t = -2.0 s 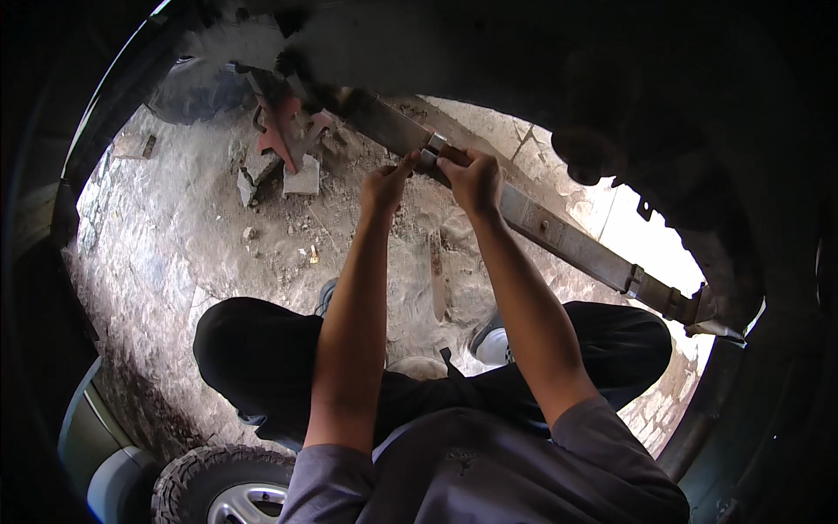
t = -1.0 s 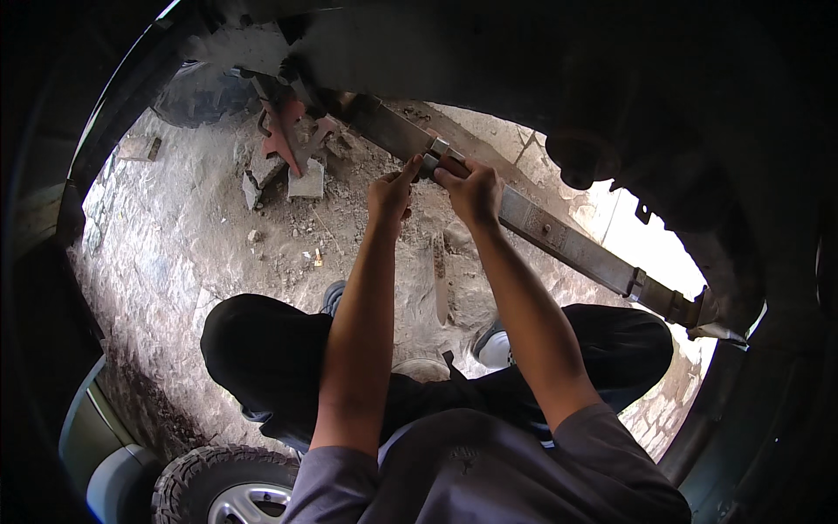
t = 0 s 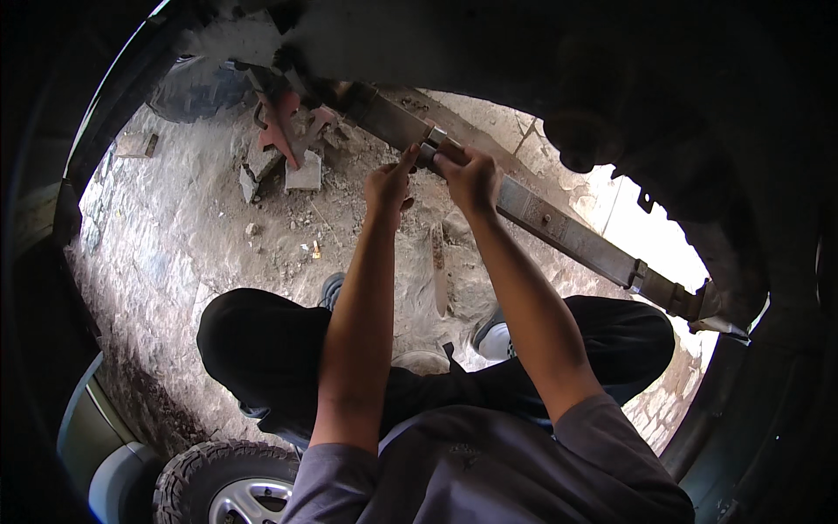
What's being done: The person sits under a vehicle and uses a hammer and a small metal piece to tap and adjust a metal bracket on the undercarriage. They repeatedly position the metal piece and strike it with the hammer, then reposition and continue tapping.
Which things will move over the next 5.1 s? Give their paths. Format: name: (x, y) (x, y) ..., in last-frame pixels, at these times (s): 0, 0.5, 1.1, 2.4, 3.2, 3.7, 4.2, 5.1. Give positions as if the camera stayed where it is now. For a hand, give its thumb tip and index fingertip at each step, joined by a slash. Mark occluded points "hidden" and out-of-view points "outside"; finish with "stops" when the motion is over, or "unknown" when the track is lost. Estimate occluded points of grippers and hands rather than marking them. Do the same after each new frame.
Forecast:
small reddish-brown folded sandpaper piece: (452, 153) (455, 153) (455, 159) (445, 210) (458, 146) (456, 145) (457, 178) (444, 175)
left hand: (414, 148)/(411, 172) (416, 148)/(413, 174) (416, 147)/(406, 177) (419, 148)/(406, 174) (418, 149)/(402, 183) (419, 149)/(405, 181) (418, 147)/(406, 174) (435, 165)/(443, 184)
right hand: (437, 158)/(448, 149) (441, 155)/(453, 145) (440, 158)/(451, 153) (431, 211)/(436, 204) (446, 151)/(460, 141) (441, 153)/(459, 145) (460, 168)/(460, 172) (447, 150)/(459, 162)

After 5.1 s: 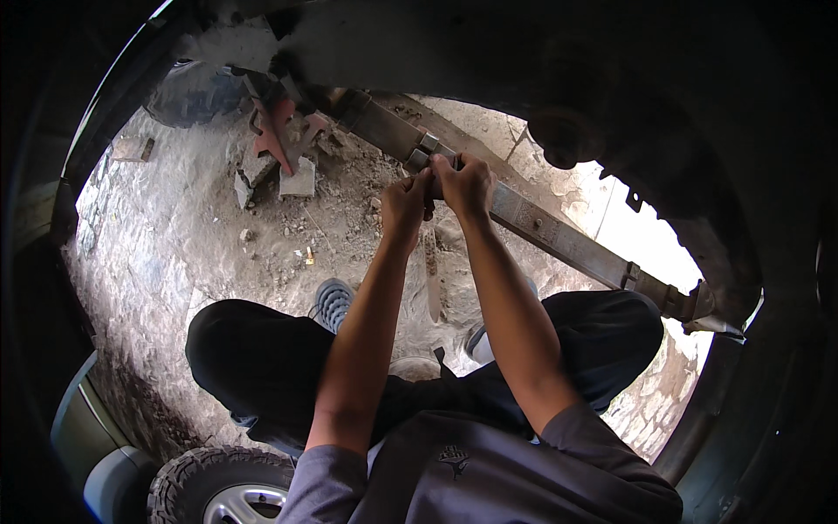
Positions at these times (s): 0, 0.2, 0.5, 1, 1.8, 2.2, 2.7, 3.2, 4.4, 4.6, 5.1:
small reddish-brown folded sandpaper piece: (436, 181) (435, 182) (435, 181) (435, 180) (437, 181) (434, 180) (439, 176) (434, 176) (438, 169) (436, 169) (436, 160)
left hand: (427, 171)/(435, 190) (424, 171)/(432, 188) (421, 170)/(431, 186) (421, 169)/(430, 186) (423, 174)/(428, 189) (417, 174)/(422, 193) (423, 166)/(428, 186) (424, 165)/(429, 189) (425, 169)/(434, 188) (411, 164)/(417, 184) (411, 163)/(407, 183)
right hand: (439, 156)/(450, 168) (436, 159)/(447, 169) (433, 154)/(444, 168) (436, 153)/(444, 171) (436, 156)/(446, 163) (433, 156)/(443, 164) (439, 153)/(445, 161) (445, 155)/(451, 165) (447, 146)/(457, 151) stops

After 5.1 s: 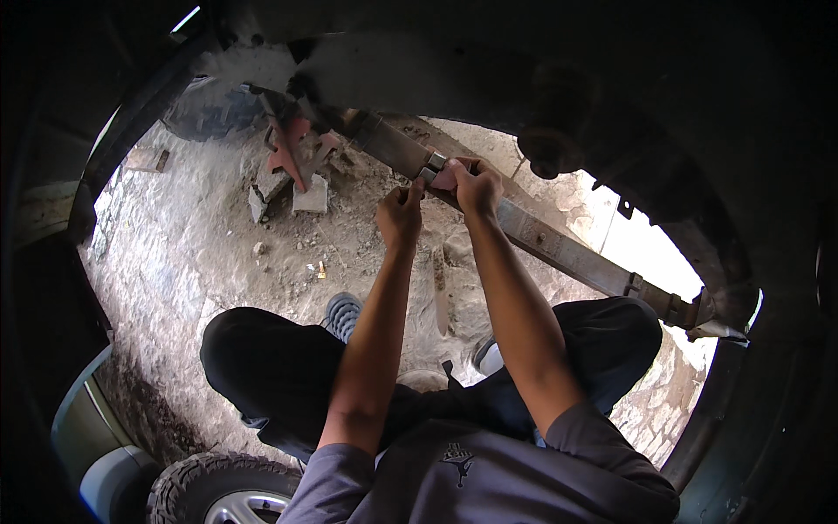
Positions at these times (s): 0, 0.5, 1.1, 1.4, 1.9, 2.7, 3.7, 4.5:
small reddish-brown folded sandpaper piece: (446, 177) (449, 181) (452, 189) (456, 184) (477, 171) (459, 178) (452, 187) (450, 189)
left hand: (423, 180)/(418, 199) (427, 182)/(421, 202) (428, 184)/(431, 208) (442, 190)/(454, 213) (446, 195)/(450, 211) (419, 191)/(429, 211) (416, 188)/(421, 213) (429, 178)/(414, 201)
right hand: (457, 164)/(462, 167) (461, 164)/(464, 166) (461, 169)/(462, 170) (466, 164)/(471, 165) (472, 177)/(478, 166) (464, 184)/(455, 167) (455, 195)/(442, 179) (456, 192)/(444, 178)

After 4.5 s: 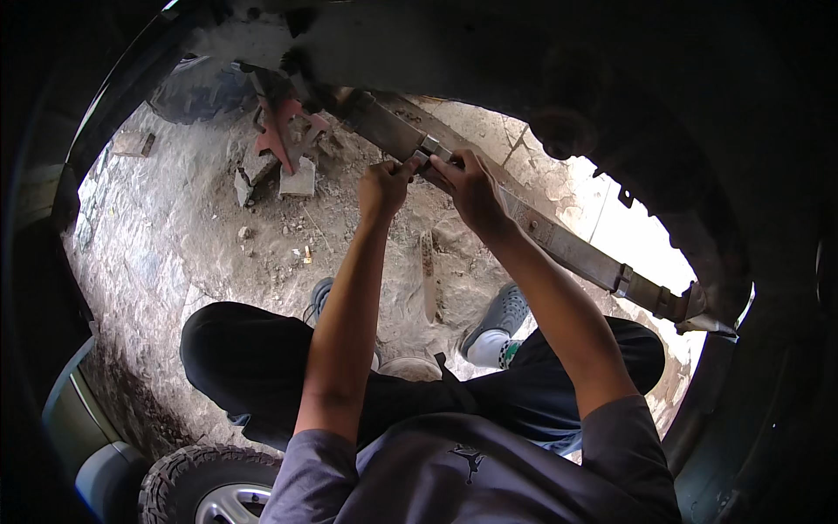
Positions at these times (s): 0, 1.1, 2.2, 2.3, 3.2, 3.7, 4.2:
small reddish-brown folded sandpaper piece: (439, 170) (430, 180) (426, 220) (421, 218) (428, 170) (430, 162) (422, 160)
left hand: (417, 160)/(401, 182) (418, 157)/(400, 177) (414, 193)/(420, 203) (411, 190)/(415, 199) (401, 170)/(434, 161) (392, 168)/(422, 164) (389, 166)/(415, 169)
right hand: (444, 174)/(433, 160) (442, 178)/(430, 168) (424, 211)/(429, 207) (423, 202)/(425, 202) (415, 170)/(431, 150) (412, 166)/(431, 140) (406, 163)/(429, 137)

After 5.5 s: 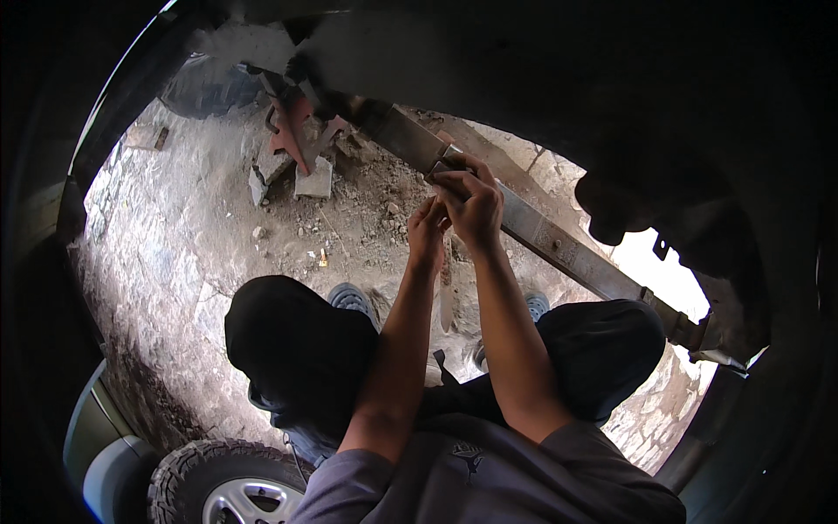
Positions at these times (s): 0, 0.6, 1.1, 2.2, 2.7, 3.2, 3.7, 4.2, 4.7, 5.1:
right hand: (439, 186)/(444, 173) (436, 185)/(450, 181) (429, 178)/(442, 176) stops

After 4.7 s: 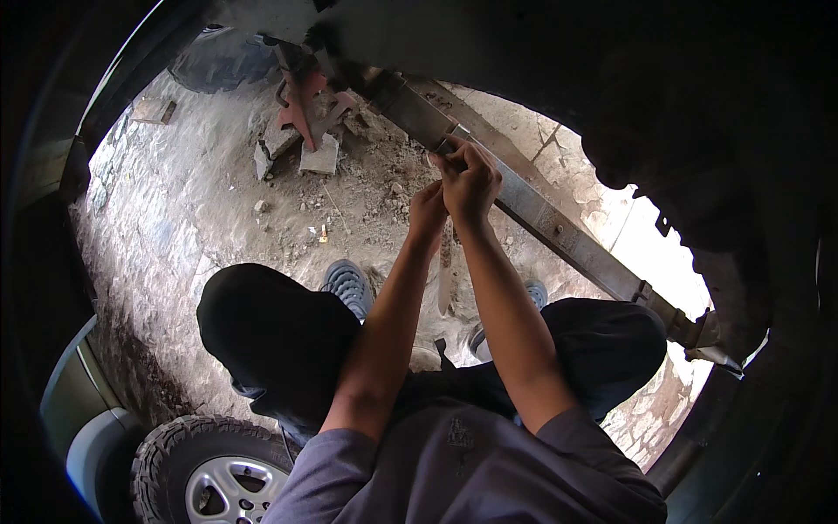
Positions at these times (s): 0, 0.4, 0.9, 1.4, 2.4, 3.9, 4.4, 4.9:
small reddish-brown folded sandpaper piece: (449, 161) (448, 161) (445, 158) (438, 159) (444, 161) (456, 199) (470, 178) (449, 159)
right hand: (431, 156)/(452, 161) (432, 157)/(453, 162) (429, 158)/(450, 162) (428, 158)/(447, 160) (433, 160)/(449, 158) (463, 184)/(464, 178) (463, 162)/(466, 157) (442, 158)/(444, 153)

